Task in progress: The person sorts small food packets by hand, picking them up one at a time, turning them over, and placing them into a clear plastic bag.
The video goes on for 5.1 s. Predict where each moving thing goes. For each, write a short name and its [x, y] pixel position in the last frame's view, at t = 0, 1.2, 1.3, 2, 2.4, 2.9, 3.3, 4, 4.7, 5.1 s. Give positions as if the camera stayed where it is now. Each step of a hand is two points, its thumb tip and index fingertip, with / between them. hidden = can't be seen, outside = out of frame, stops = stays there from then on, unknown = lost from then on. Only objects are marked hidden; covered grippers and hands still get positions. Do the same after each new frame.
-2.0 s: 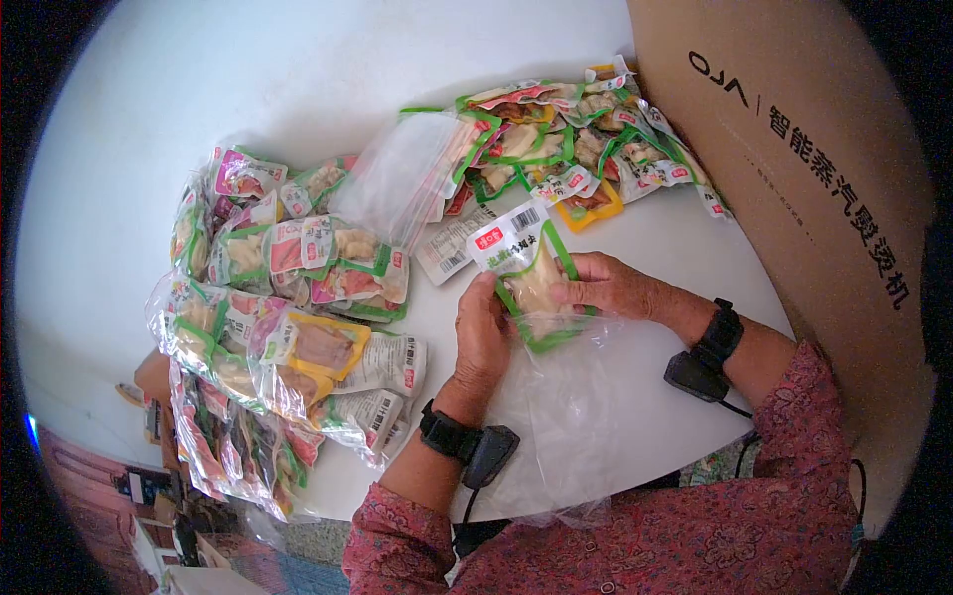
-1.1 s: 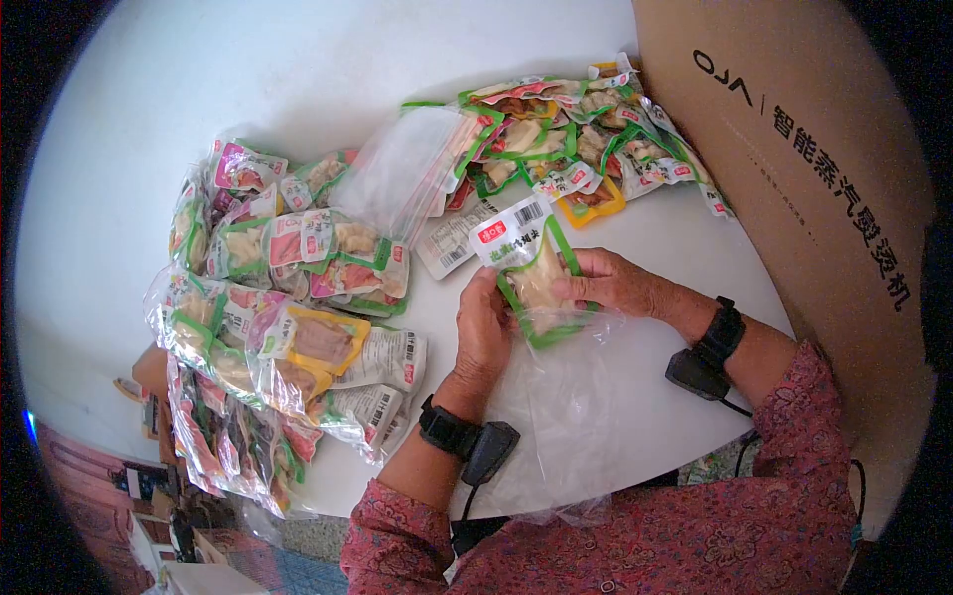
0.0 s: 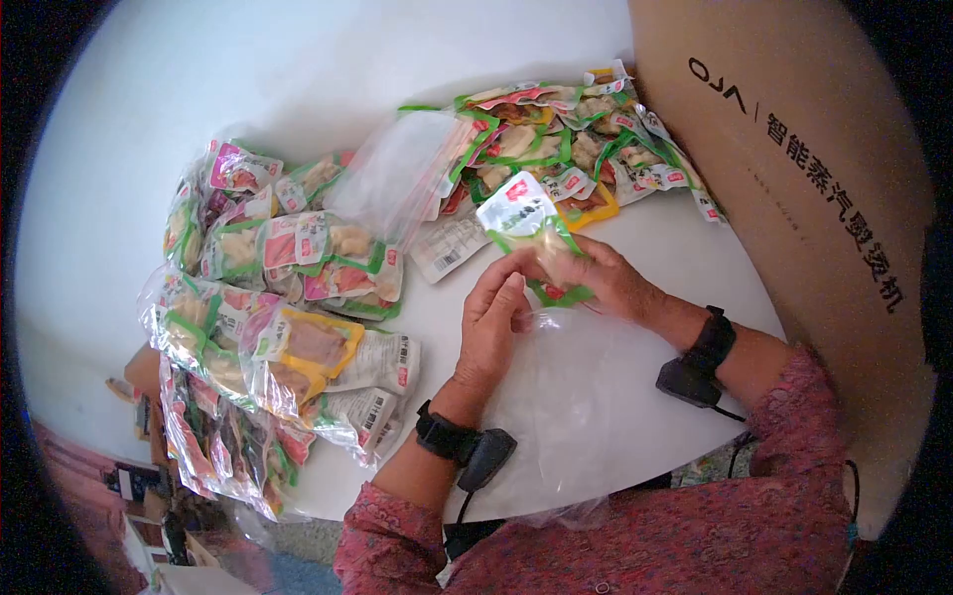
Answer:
green-edged packet of pale chicken wing tips: [536, 241] [538, 246] [540, 246] [579, 235] [557, 336] [538, 416] stops
pink and white snack packet: hidden hidden hidden hidden hidden hidden hidden hidden [574, 227] [519, 248]
yellow-edged packet of brown meat: [587, 204] [587, 204] [587, 204] [587, 204] [587, 204] [572, 210] [526, 229] [483, 222] stops
left hand: [517, 276]/[530, 260] [518, 278]/[528, 263] [518, 278]/[527, 264] [545, 291]/[532, 271] [536, 290]/[535, 284] [537, 289]/[538, 290] [539, 289]/[544, 294] [523, 291]/[527, 268] [534, 282]/[545, 279] [532, 277]/[543, 285]

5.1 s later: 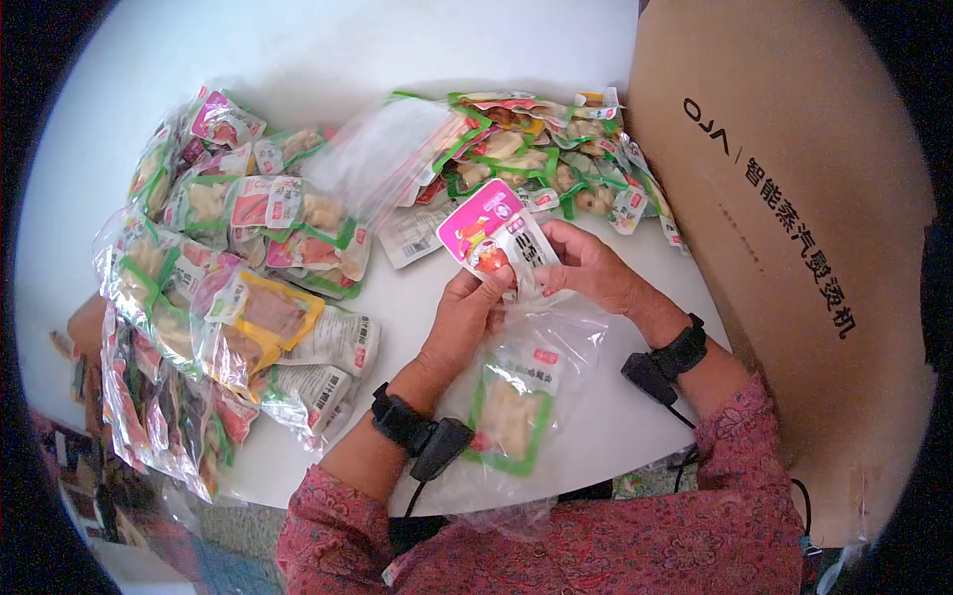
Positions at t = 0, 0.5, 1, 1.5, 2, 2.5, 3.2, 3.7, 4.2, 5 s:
pink and white snack packet: [499, 242] [518, 255] [516, 259] [518, 264] [518, 264] [518, 265] [518, 265] [518, 266] [484, 237] [534, 232]
left hand: [507, 272]/[513, 283] [524, 286]/[514, 266] [529, 290]/[512, 257] [529, 293]/[512, 250] [526, 292]/[513, 253] [529, 292]/[513, 253] [525, 293]/[510, 253] [529, 294]/[511, 250] [495, 266]/[489, 259] [504, 279]/[514, 266]
right hand: [539, 275]/[526, 244] [547, 251]/[550, 266] [548, 245]/[548, 262] [551, 242]/[546, 259] [551, 241]/[544, 259] [551, 241]/[542, 256] [551, 245]/[542, 257] [553, 243]/[541, 255] [536, 262]/[526, 260] [595, 201]/[590, 217]

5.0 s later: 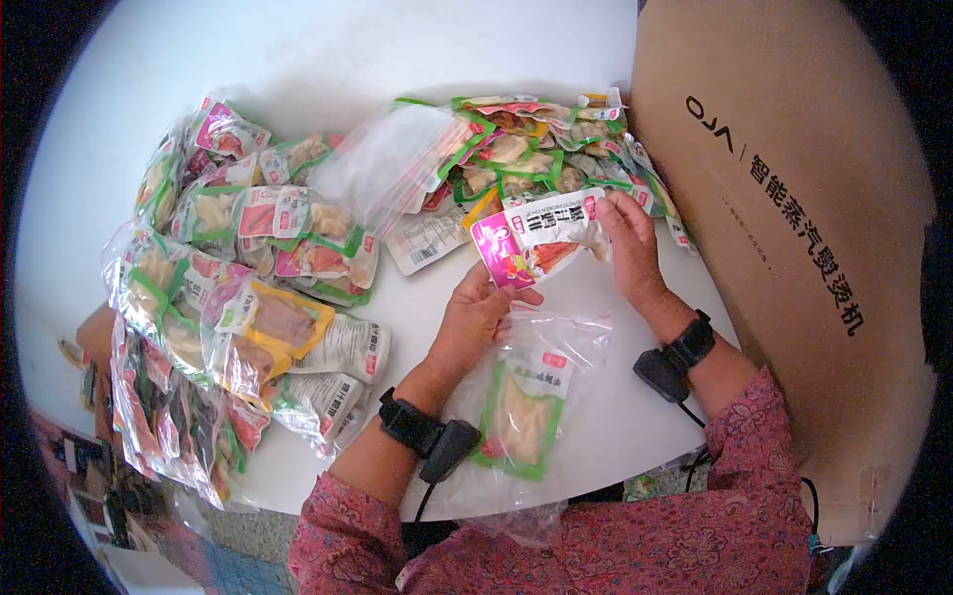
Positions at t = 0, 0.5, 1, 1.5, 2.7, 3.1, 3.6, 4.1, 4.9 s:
pink and white snack packet: [541, 237] [535, 241] [532, 241] [500, 228] [543, 220] [538, 225] [535, 229] stops
left hand: [513, 284]/[522, 271] [502, 279]/[509, 262] [506, 279]/[508, 269] [505, 268]/[505, 254] [521, 289]/[514, 271] [514, 284]/[509, 282] [504, 279]/[501, 272] [503, 281]/[505, 263] [506, 290]/[495, 256]
right hand: [601, 204]/[597, 219] [596, 211]/[598, 228] [588, 218]/[584, 225] [546, 259]/[539, 246] [564, 238]/[553, 229] [555, 251]/[544, 237] [563, 242]/[541, 247] [570, 232]/[542, 248] [580, 221]/[551, 237]

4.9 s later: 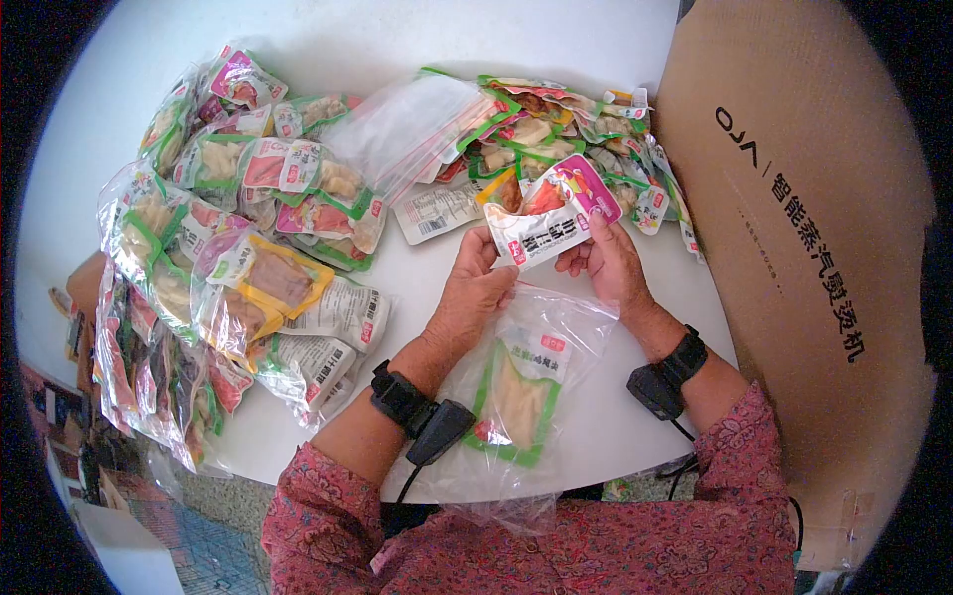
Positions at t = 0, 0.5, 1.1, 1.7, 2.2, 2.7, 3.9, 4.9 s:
clear plastic zip bag: [527, 405] [527, 405] [527, 405] [527, 405] [526, 394] [534, 391] [533, 382] [528, 390]
pink and white snack packet: [549, 213] [544, 214] [564, 234] [575, 230] [575, 228] [576, 224] [556, 288] [540, 426]
left hand: [517, 271]/[509, 235] [511, 260]/[505, 231] [492, 278]/[533, 244] [522, 269]/[522, 251] [517, 267]/[520, 259] [531, 275]/[535, 268] [538, 257]/[532, 254] [526, 257]/[519, 260]
right hand: [600, 211]/[567, 223] [591, 220]/[565, 230] [615, 201]/[572, 194] [608, 211]/[588, 196] [606, 211]/[587, 197] [606, 215]/[597, 190] [583, 243]/[555, 206] [578, 318]/[571, 322]

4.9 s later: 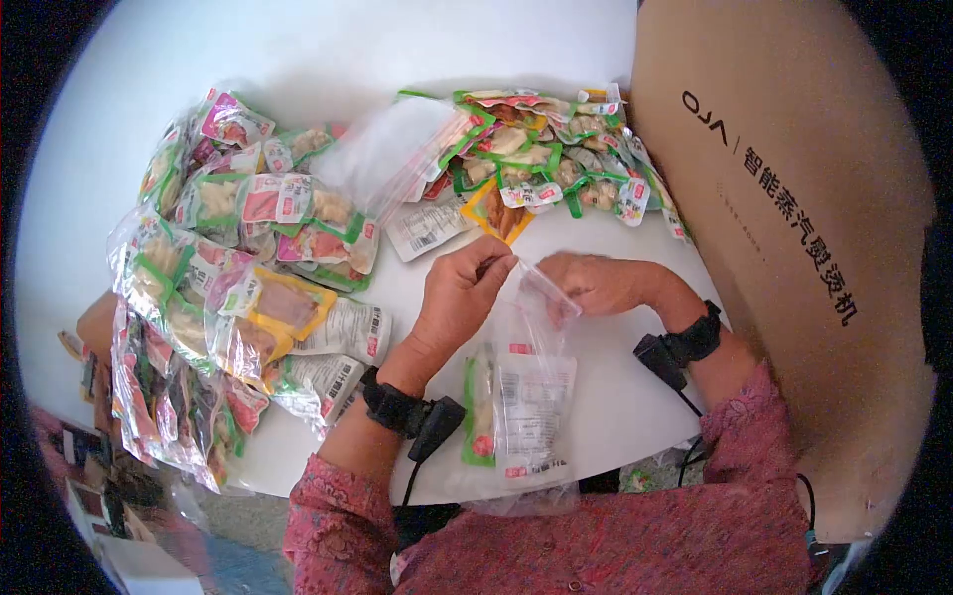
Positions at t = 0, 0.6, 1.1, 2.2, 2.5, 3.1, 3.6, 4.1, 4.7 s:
clear plastic zip bag: [524, 387] [516, 394] [526, 410] stops
small green packet with white label: [529, 184] [508, 182] [529, 187] [517, 220] [524, 229] [537, 243] [529, 253] [527, 263] [526, 263]
left hand: [509, 262]/[503, 265] [515, 273]/[515, 281] [495, 254]/[500, 248] [519, 273]/[522, 258] [529, 282]/[530, 263] [525, 280]/[533, 279] [509, 265]/[521, 273] [507, 262]/[522, 266] [500, 261]/[520, 267]
right hand: [566, 314]/[560, 319] [529, 205]/[521, 182] [559, 144]/[549, 149] [537, 235]/[531, 233] [551, 228]/[541, 234] [558, 228]/[549, 231] [554, 228]/[542, 233] [547, 239]/[538, 235] [552, 232]/[543, 236]

